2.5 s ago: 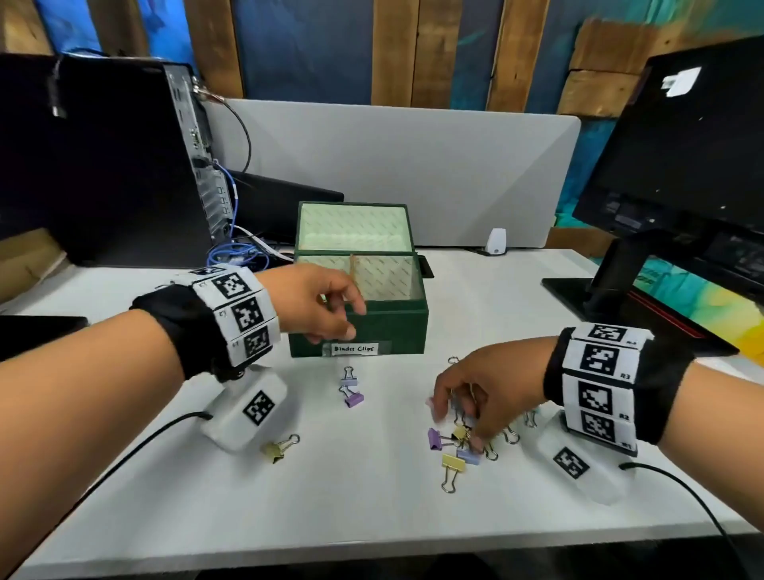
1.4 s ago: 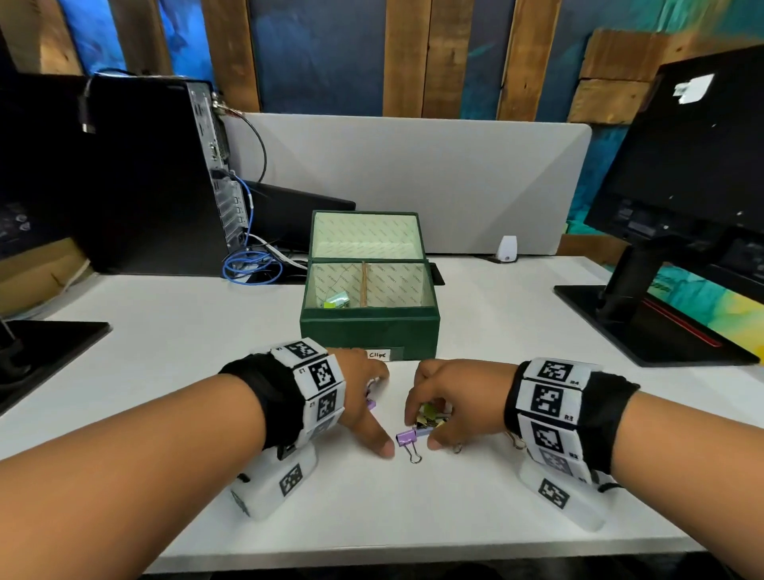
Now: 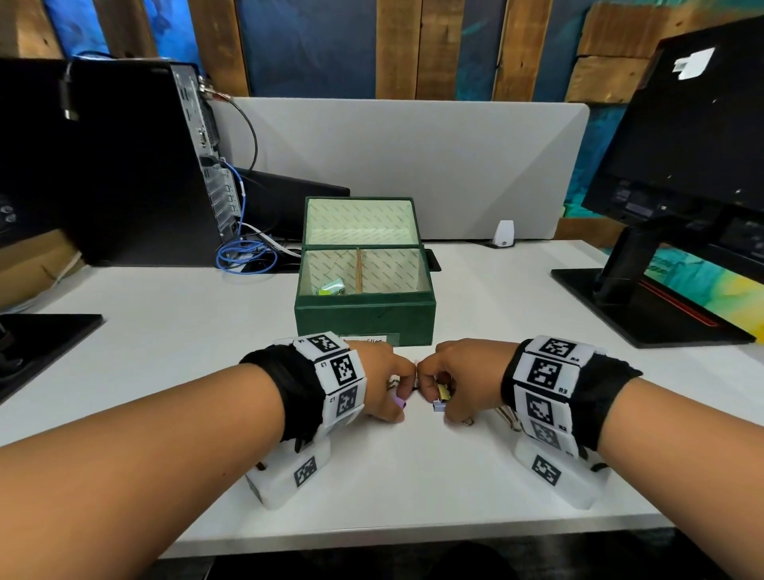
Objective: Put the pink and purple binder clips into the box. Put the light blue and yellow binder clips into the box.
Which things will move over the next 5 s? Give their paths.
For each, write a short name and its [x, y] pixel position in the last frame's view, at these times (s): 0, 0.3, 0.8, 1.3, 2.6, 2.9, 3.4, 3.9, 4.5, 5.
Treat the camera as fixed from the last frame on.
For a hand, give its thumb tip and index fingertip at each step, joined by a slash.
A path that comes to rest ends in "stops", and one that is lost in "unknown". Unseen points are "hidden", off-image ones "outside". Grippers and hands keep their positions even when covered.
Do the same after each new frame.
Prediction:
purple binder clip: [399, 402] hidden hidden hidden [354, 398] [354, 398] [354, 398] [359, 400] [361, 409] hidden
lavender binder clip: [410, 381] [410, 381] [410, 381] [410, 381] [410, 381] [410, 381] [410, 394] [417, 390] [406, 348] hidden
lavender binder clip: [439, 405] [444, 409] [444, 406] [442, 408] [427, 368] [427, 368] [428, 389] hidden hidden hidden
small yellow binder clip: [444, 391] [448, 393] [447, 391] [442, 395] [471, 413] stops
left hand: [407, 416]/[404, 394] [386, 417]/[393, 404] [370, 412]/[374, 398] [373, 403]/[380, 400] [382, 264]/[398, 249] [371, 308]/[380, 300] [365, 424]/[373, 383] [360, 412]/[367, 397] [356, 409]/[351, 395] [361, 297]/[353, 288]
right hand: [443, 415]/[430, 401] [449, 420]/[437, 402] [446, 414]/[438, 402] [448, 416]/[436, 405] [427, 292]/[416, 289] [441, 381]/[401, 353] [428, 406]/[396, 391] [425, 411]/[409, 398] [418, 360]/[421, 354] [410, 251]/[387, 239]

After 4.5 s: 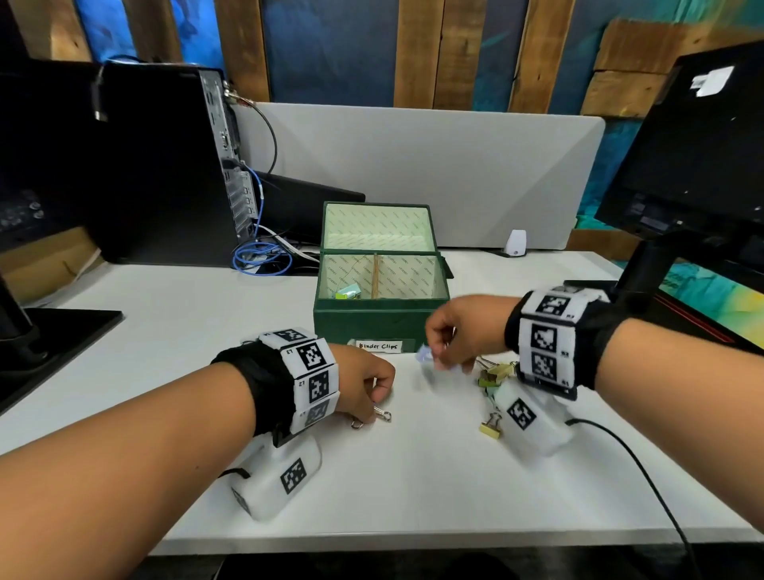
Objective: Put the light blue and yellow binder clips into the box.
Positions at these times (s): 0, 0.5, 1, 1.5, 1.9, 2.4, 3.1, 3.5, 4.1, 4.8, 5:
small yellow binder clip: [491, 429] [491, 429] [491, 429] [491, 429] [491, 429] [491, 429] [491, 429] [491, 429] [491, 429] [476, 419] [476, 421]
large yellow-green binder clip: [522, 411] [522, 411] [522, 411] [522, 412] [479, 401] [455, 399] [336, 253] hidden hidden hidden hidden
yellow binder clip: [498, 371] [498, 371] [498, 371] hidden hidden hidden [458, 373] [448, 331] hidden hidden hidden
small yellow-green binder clip: hidden hidden [439, 371] [439, 371] [439, 371] [439, 371] [439, 371] [439, 371] [439, 371] [477, 384] [487, 388]
left hand: [373, 414]/[370, 399] [381, 302]/[374, 293] [442, 276]/[446, 257] [515, 424]/[557, 407] [494, 421]/[492, 408] [446, 410]/[481, 398] [346, 265]/[350, 241] [349, 290]/[348, 259] [346, 354]/[351, 339] [458, 432]/[462, 396] [457, 438]/[464, 395]
right hand: [436, 367]/[440, 361] [430, 259]/[407, 246] [532, 357]/[508, 349] [531, 400]/[513, 377] [522, 407]/[498, 380] [492, 356]/[473, 343] [454, 384]/[442, 367] [447, 339]/[444, 333] [374, 271]/[352, 247] [481, 386]/[435, 367] [512, 381]/[465, 383]

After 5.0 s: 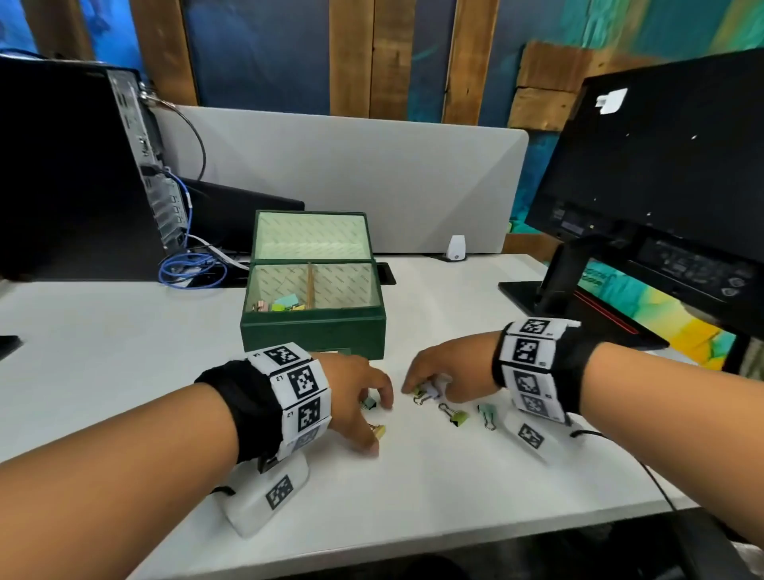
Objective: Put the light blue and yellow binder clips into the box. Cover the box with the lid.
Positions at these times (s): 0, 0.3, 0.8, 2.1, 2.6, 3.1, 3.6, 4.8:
green box labelled Binder Clips: [314, 323] [314, 323] [314, 323] [314, 323] [314, 323] [315, 326] [314, 346] [312, 373]
green hinged box lid: [313, 237] [313, 237] [313, 237] [313, 237] [313, 237] [313, 237] [313, 237] [318, 303]
lavender binder clip: [431, 390] [459, 407] [440, 398] hidden hidden hidden hidden hidden
small yellow-green binder clip: [458, 417] [458, 417] [435, 410] hidden hidden [408, 300] [330, 298] hidden
small yellow-green binder clip: [419, 392] [441, 397] [427, 402] hidden hidden hidden hidden hidden
left hand: [387, 445]/[397, 401] [395, 453]/[404, 397] [368, 417]/[379, 400] [346, 404]/[352, 397] [361, 277]/[366, 258] [264, 307]/[247, 271] [263, 326]/[229, 268] [204, 246]/[241, 267]
right hand: [441, 384]/[399, 389] [488, 444]/[441, 384] [437, 425]/[416, 402] [442, 382]/[441, 380] [439, 365]/[440, 362] [396, 317]/[392, 313] [332, 285]/[315, 278] [362, 298]/[351, 264]

